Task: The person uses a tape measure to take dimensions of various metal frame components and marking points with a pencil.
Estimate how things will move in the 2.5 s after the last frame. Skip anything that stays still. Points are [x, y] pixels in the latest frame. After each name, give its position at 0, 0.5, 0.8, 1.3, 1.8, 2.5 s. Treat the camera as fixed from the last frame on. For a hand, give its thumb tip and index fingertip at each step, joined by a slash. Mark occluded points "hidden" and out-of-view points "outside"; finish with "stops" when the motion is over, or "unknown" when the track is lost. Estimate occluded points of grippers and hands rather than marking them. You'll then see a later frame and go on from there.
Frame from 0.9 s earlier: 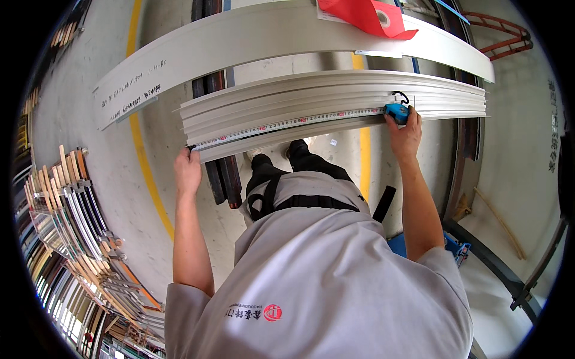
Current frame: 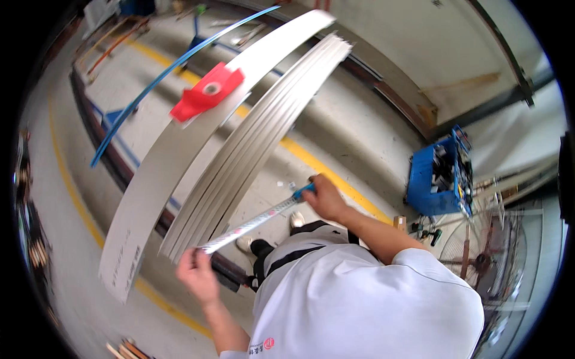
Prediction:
blue and black tape measure: [305, 191] [357, 217] [390, 212] [423, 182] [455, 169] hidden
left hand: [200, 251]/[199, 249] [342, 225]/[334, 213] [391, 221]/[384, 213] [427, 187]/[422, 186] [450, 169]/[448, 166] [389, 169]/[384, 173]
right hand: [304, 194]/[311, 185] [362, 212]/[356, 216] [397, 202]/[388, 210] [427, 184]/[422, 190] [458, 170]/[454, 168] [451, 195]/[452, 199]

